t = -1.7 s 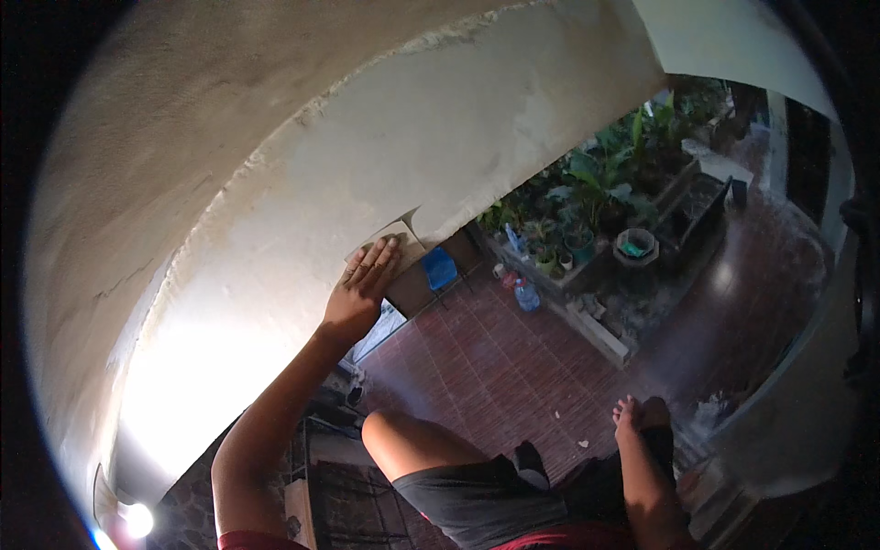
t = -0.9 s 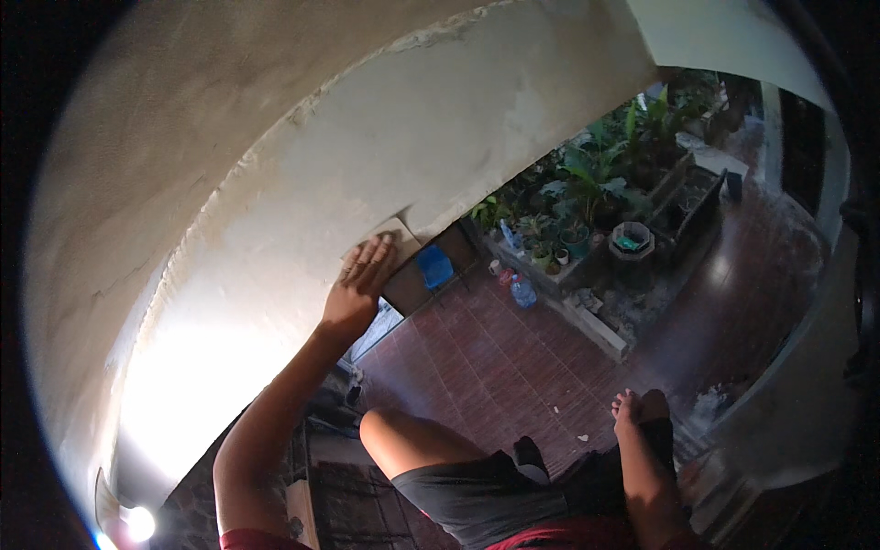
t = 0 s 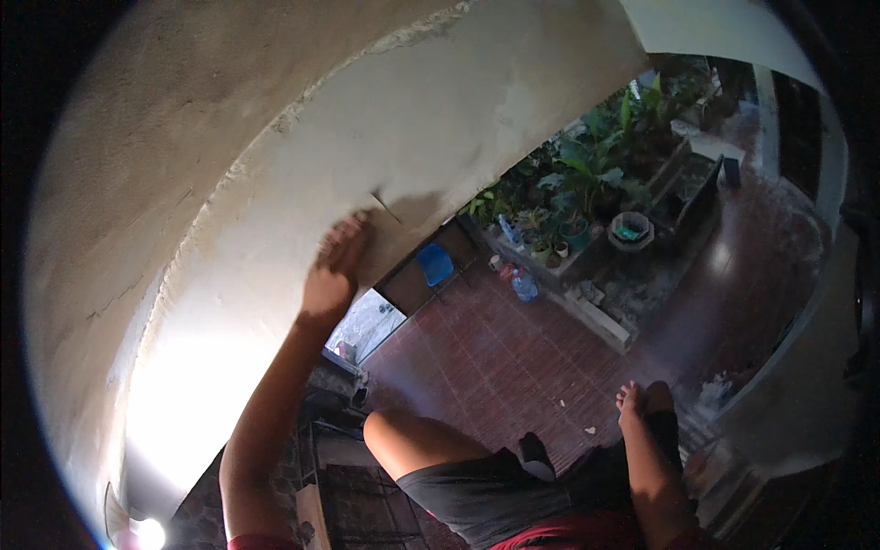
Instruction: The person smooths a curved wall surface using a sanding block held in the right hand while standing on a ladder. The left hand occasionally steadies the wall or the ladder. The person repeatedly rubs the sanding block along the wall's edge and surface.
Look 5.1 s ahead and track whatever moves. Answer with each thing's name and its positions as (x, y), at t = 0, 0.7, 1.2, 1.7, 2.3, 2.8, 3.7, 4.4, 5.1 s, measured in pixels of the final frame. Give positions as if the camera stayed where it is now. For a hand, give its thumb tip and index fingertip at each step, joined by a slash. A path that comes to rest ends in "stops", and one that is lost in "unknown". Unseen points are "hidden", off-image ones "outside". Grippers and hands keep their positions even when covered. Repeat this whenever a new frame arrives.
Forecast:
folded sandpaper sheet: (366, 223) (389, 237) (364, 215) (328, 209) (304, 173) (308, 154) (380, 207) (386, 207) (387, 217)
left hand: (345, 266)/(362, 231) (372, 274)/(397, 243) (351, 254)/(375, 222) (315, 249)/(336, 214) (288, 214)/(301, 176) (292, 195)/(308, 155) (359, 242)/(378, 206) (377, 255)/(390, 217) (366, 249)/(391, 216)

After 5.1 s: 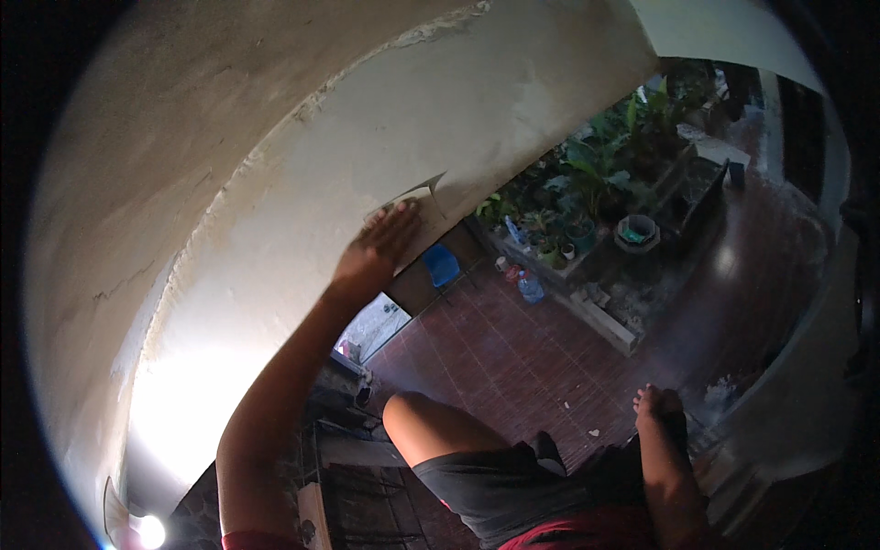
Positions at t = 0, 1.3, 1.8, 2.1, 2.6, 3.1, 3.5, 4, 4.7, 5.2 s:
folded sandpaper sheet: (407, 210) (417, 207) (354, 135) (354, 124) (366, 107) (396, 127) (392, 134) (502, 230) (568, 375) (580, 354)
left hand: (384, 242)/(411, 209) (397, 241)/(426, 212) (331, 176)/(353, 140) (335, 165)/(354, 130) (347, 141)/(367, 104) (374, 166)/(397, 135) (382, 182)/(406, 144) (489, 270)/(510, 237) (558, 368)/(564, 366) (547, 356)/(550, 354)
right hand: (650, 386)/(645, 386) (651, 386)/(647, 384) (648, 385)/(642, 384) (647, 384)/(645, 382) (644, 384)/(642, 380) (648, 382)/(647, 380) (654, 382)/(652, 379) (656, 383)/(650, 381) (583, 373)/(579, 370) (590, 347)/(596, 347)

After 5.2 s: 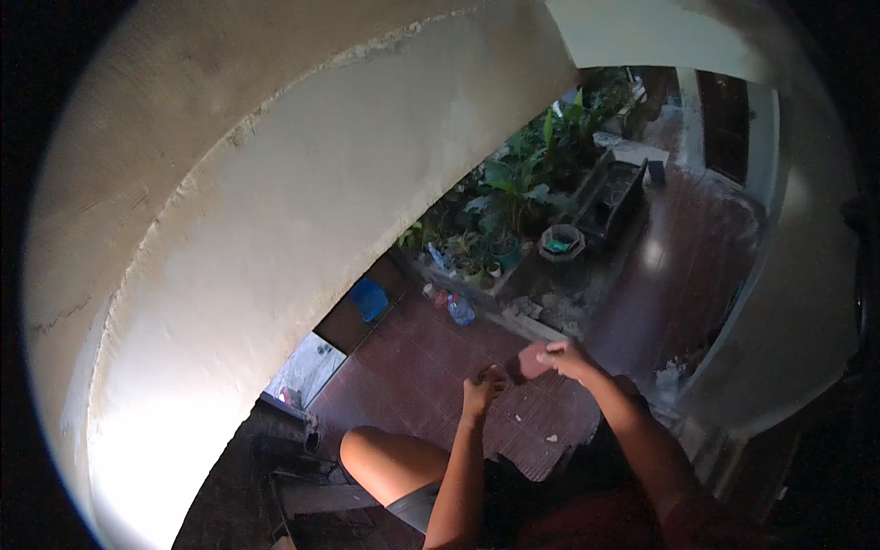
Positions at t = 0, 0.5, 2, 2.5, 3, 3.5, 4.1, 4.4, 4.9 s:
folded sandpaper sheet: (528, 362) (485, 220) (546, 385) (530, 379) (516, 362) (509, 365) (493, 339) (499, 339) (336, 191)
left hand: (495, 369)/(498, 367) (499, 379)/(487, 371) (523, 386)/(518, 386) (527, 382)/(527, 386) (514, 360)/(507, 351) (508, 359)/(504, 359) (503, 357)/(494, 333) (505, 363)/(502, 330) (335, 232)/(352, 185)
right hand: (537, 352)/(543, 352) (526, 211)/(526, 216) (544, 373)/(543, 372) (541, 365)/(543, 370) (531, 366)/(534, 364) (524, 365)/(518, 360) (506, 354)/(498, 360) (500, 358)/(485, 365) (552, 385)/(554, 388)

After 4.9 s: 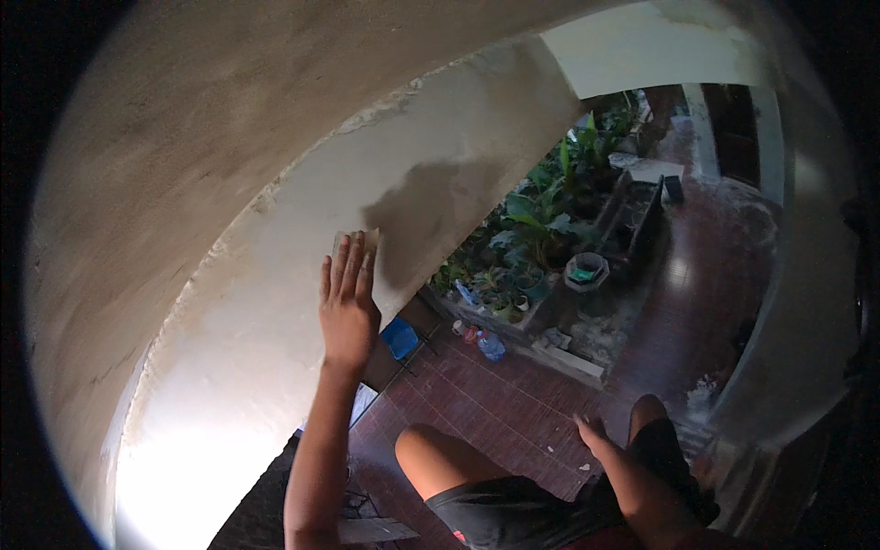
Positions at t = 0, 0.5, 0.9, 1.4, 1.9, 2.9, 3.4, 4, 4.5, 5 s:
folded sandpaper sheet: (356, 253) (356, 229) (360, 224) (369, 219) (384, 202) (485, 365) (387, 409) (443, 484) (407, 404) hidden
left hand: (358, 290)/(370, 247) (367, 259)/(367, 222) (372, 256)/(372, 220) (380, 243)/(382, 209) (395, 226)/(398, 195) (475, 351)/(484, 357) (381, 408)/(386, 402) (436, 477)/(441, 475) (390, 405)/(400, 389) unknown
right hand: (576, 418)/(579, 421) (582, 451)/(584, 452) (572, 460)/(575, 460) (581, 474)/(584, 473) (569, 473)/(571, 471) (579, 484)/(580, 481) (581, 483)/(585, 483) (600, 423)/(607, 420) (698, 412)/(698, 416) (678, 405)/(678, 408)

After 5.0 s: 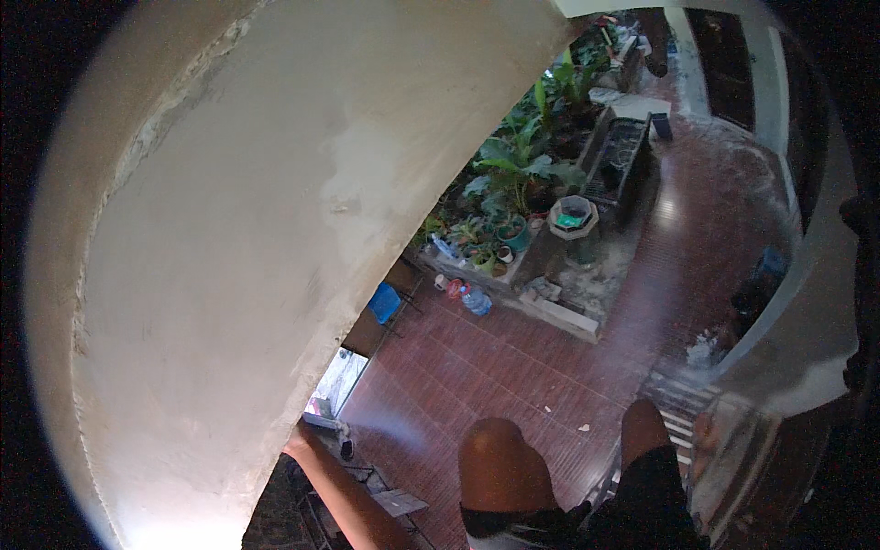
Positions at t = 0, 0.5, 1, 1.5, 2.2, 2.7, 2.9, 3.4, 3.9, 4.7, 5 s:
folded sandpaper sheet: hidden hidden hidden hidden (394, 462) (598, 463) (610, 433) (429, 183) (424, 171) (370, 185) (339, 213)
right hand: (689, 418)/(688, 417) (672, 410)/(670, 407) (676, 441)/(677, 435) (700, 447)/(704, 434) (701, 443)/(703, 427) (593, 504)/(601, 455) (610, 458)/(614, 417) (427, 225)/(424, 169) (418, 209)/(414, 161) (367, 229)/(358, 175) (339, 247)/(326, 205)

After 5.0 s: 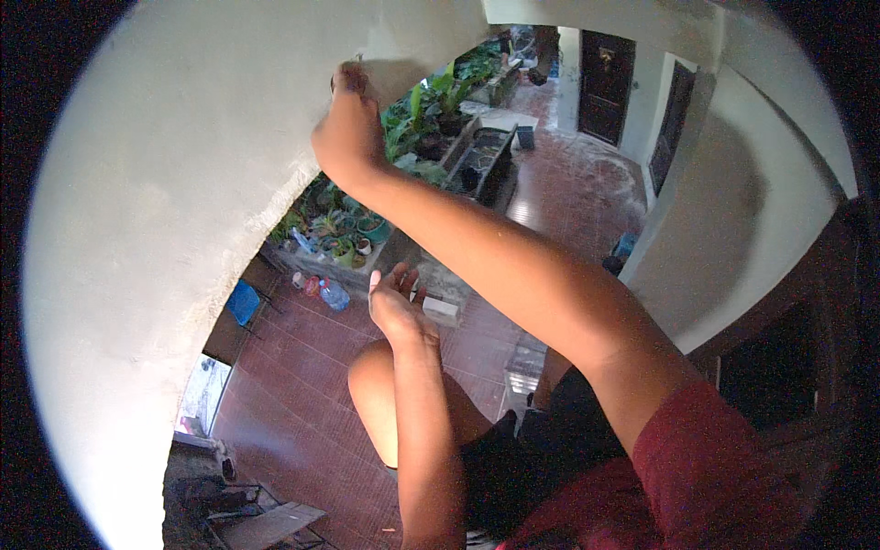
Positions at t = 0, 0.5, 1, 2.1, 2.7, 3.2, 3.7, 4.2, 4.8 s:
folded sandpaper sheet: (351, 80) (353, 82) (422, 125) (515, 372) (511, 373) (516, 374) (507, 380) (511, 377) (518, 372)
left hand: (386, 275)/(378, 270) (381, 282)/(369, 278) (381, 282)/(384, 274) (389, 104)/(379, 51) (399, 90)/(393, 41) (372, 44)/outside (383, 41)/outside (394, 38)/outside (430, 124)/(440, 94)
right hand: (336, 107)/(343, 72) (339, 107)/(352, 69) (404, 137)/(421, 111) (507, 377)/(513, 382) (506, 379)/(505, 377) (511, 388)/(511, 385) (503, 392)/(503, 389) (505, 385)/(504, 383) (510, 377)/(512, 380)

